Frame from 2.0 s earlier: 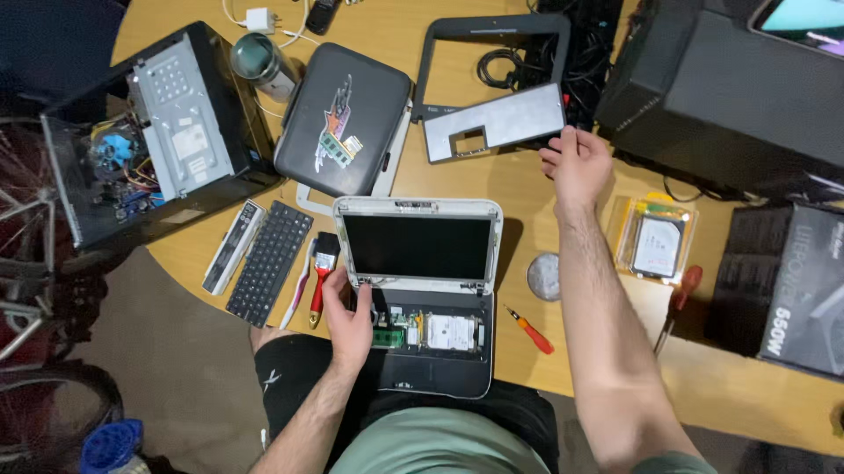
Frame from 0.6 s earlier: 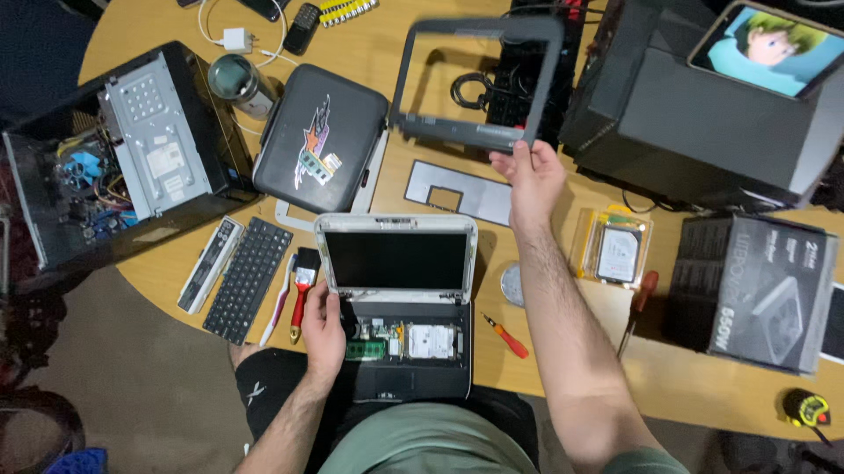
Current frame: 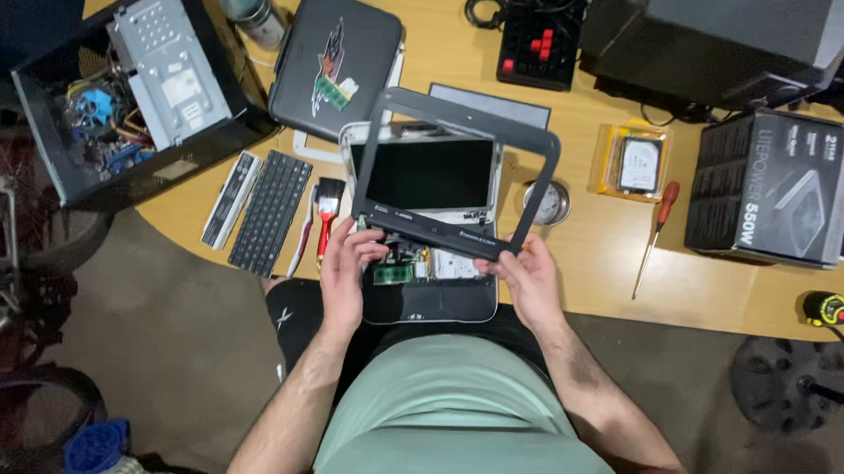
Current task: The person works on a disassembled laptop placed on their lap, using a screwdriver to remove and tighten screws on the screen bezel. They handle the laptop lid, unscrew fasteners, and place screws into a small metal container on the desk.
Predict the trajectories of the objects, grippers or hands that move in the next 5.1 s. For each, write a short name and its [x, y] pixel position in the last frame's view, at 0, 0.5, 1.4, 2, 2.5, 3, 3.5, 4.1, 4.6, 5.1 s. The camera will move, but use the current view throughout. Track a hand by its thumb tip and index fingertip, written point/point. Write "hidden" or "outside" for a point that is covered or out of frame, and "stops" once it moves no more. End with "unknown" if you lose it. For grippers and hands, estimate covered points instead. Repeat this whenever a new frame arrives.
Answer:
black screen bezel frame: [455, 174] [428, 195] [419, 176] stops
left hand: [342, 247]/[350, 219] [356, 244]/[350, 230] [354, 226]/[349, 216] [362, 234]/[348, 213] stops
right hand: [503, 255]/[510, 240] [487, 241]/[495, 223] [485, 226]/[498, 193] [482, 227]/[496, 196] [483, 227]/[498, 196] [483, 227]/[499, 198] [483, 226]/[500, 195] [489, 226]/[495, 203] stops

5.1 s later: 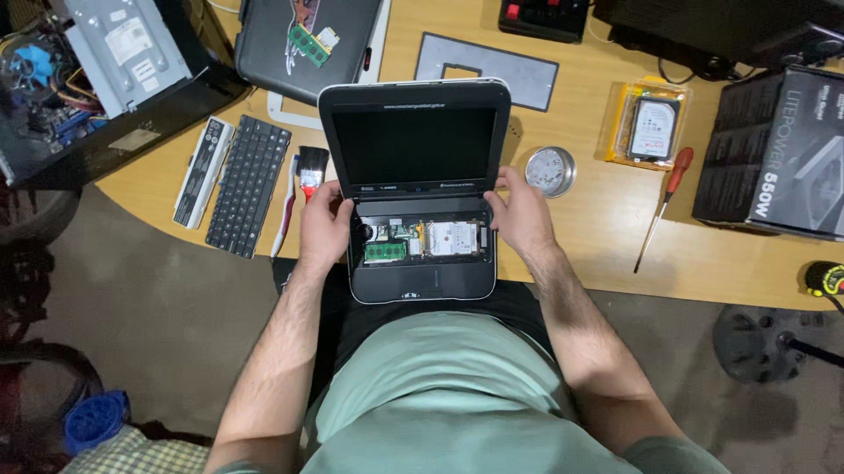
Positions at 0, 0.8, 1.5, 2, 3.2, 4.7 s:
small laptop with exposed internals: [419, 200] [422, 199] [422, 200] [422, 200] [411, 213] [427, 245]
black screen bezel frame: [415, 144] [421, 141] [423, 142] [422, 142] [400, 146] [423, 185]
left hand: [350, 203]/[350, 186] [351, 200]/[353, 186] [351, 202]/[352, 184] [351, 201]/[351, 190] [328, 210]/[332, 205] [355, 246]/[364, 231]
right hand: [491, 197]/[495, 176] [491, 193]/[495, 177] [492, 195]/[493, 180] [489, 196]/[492, 185] [479, 183]/[474, 159] [494, 235]/[483, 218]

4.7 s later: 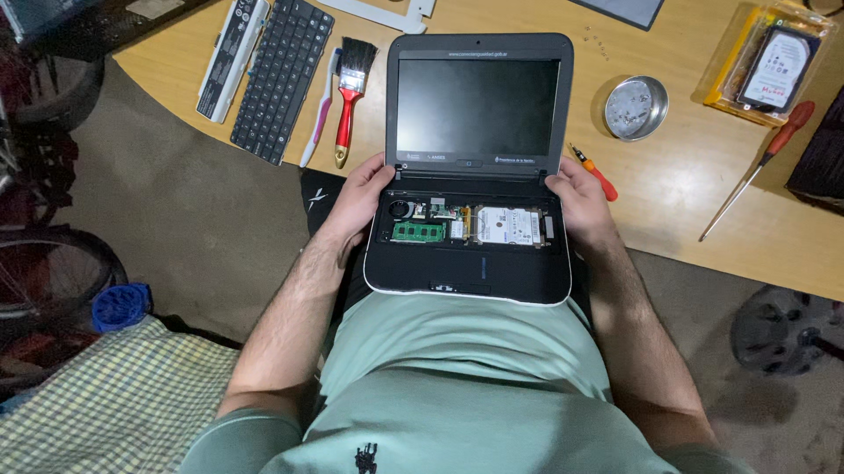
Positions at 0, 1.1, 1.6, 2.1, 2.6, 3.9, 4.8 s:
black screen bezel frame: [477, 107] [473, 90] [474, 85] [468, 85] [477, 86] [470, 94] [466, 91]
left hand: [392, 168]/[403, 152] [413, 164]/[407, 135] [425, 160]/[399, 130] [435, 164]/[385, 141] [392, 161]/[404, 135] [388, 167]/[397, 143] [404, 155]/[393, 132]
right hand: [547, 177]/[538, 156] [516, 168]/[533, 130] [504, 169]/[538, 129] [496, 162]/[540, 131] [540, 163]/[541, 113] [547, 170]/[550, 117] [539, 155]/[539, 116]

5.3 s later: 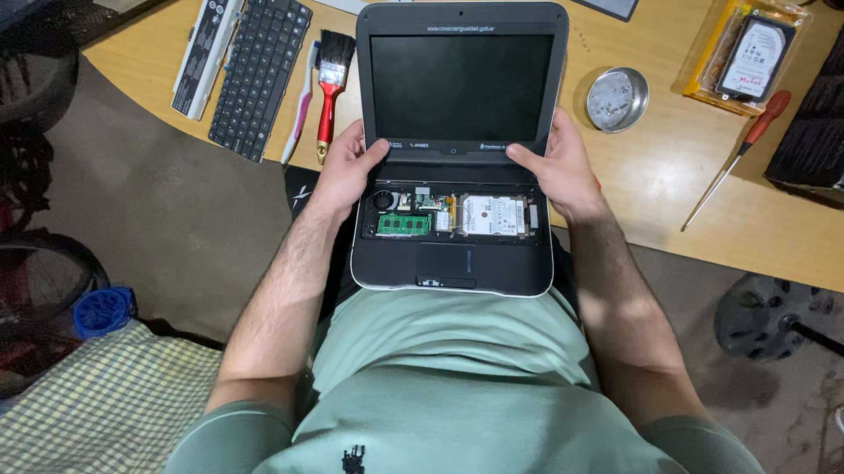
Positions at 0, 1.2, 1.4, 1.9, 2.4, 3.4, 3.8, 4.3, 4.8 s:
small laptop with exposed internals: [454, 165] [454, 157] [453, 159] [456, 152] [458, 149] [462, 138] [460, 151] [460, 165] [461, 163]
black screen bezel frame: [460, 86] [459, 79] [456, 81] [461, 74] [465, 73] [471, 66] [469, 100] [471, 126] [474, 119]
left hand: [389, 141]/[389, 119] [373, 102]/[383, 85] [373, 105]/[383, 90] [369, 86]/[376, 62] [366, 58]/[389, 39] [368, 11]/outside [354, 76]/[365, 59] [375, 112]/[386, 99] [400, 101]/[409, 89]
right hand: [507, 142]/[526, 107] [543, 106]/[539, 82] [547, 101]/[539, 83] [551, 82]/[544, 63] [561, 55]/[548, 28] [575, 12]/outside [586, 80]/[582, 62] [570, 127]/[565, 114] [555, 116]/[558, 104]

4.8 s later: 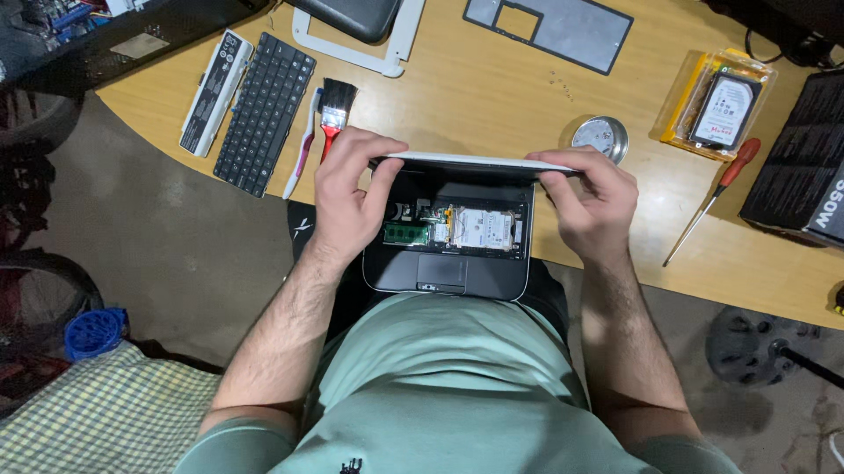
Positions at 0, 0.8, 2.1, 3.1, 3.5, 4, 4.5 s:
small laptop with exposed internals: [452, 211] [457, 210] [459, 184] [453, 168] [452, 169] [449, 178] [452, 178]
black screen bezel frame: [464, 171] [477, 167] [467, 140] [456, 102] [454, 100] [450, 113] [454, 113]
left hand: [396, 155]/[404, 145] [463, 151]/[464, 147] [367, 141]/[377, 135] [370, 137]/[379, 121] [373, 155]/[364, 122] [370, 163]/[364, 125] [395, 172]/[374, 125]
right hand: [538, 168]/[541, 158] [516, 156]/[515, 147] [565, 145]/[558, 139] [541, 135]/[532, 113] [529, 162]/[540, 120] [527, 171]/[549, 128] [502, 177]/[529, 130]

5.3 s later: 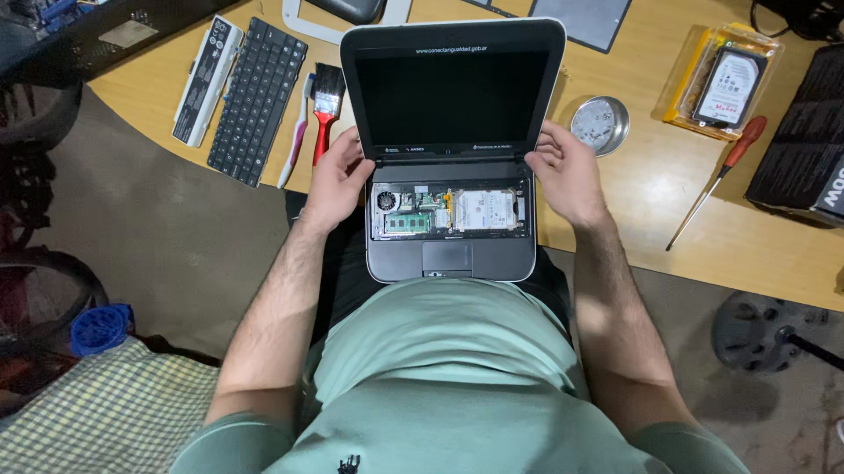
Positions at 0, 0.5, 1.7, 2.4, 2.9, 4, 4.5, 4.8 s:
small laptop with exposed internals: [450, 163] [447, 160] [429, 180] [434, 180] [433, 178] [432, 157] [437, 147] [443, 142]
black screen bezel frame: [452, 95] [447, 93] [424, 104] [429, 106] [429, 105] [424, 78] [429, 68] [427, 67]
left hand: [372, 166]/[369, 124] [358, 146]/[366, 131] [344, 151]/[353, 147] [367, 174]/[345, 142] [359, 181]/[348, 141] [351, 160]/[332, 121] [352, 150]/[333, 113] [355, 142]/[335, 106]
right hand: [528, 160]/[530, 122] [532, 147]/[530, 122] [512, 140]/[508, 130] [518, 180]/[524, 134] [515, 177]/[523, 133] [500, 180]/[519, 147] [507, 171]/[525, 136] [508, 184]/[527, 143]

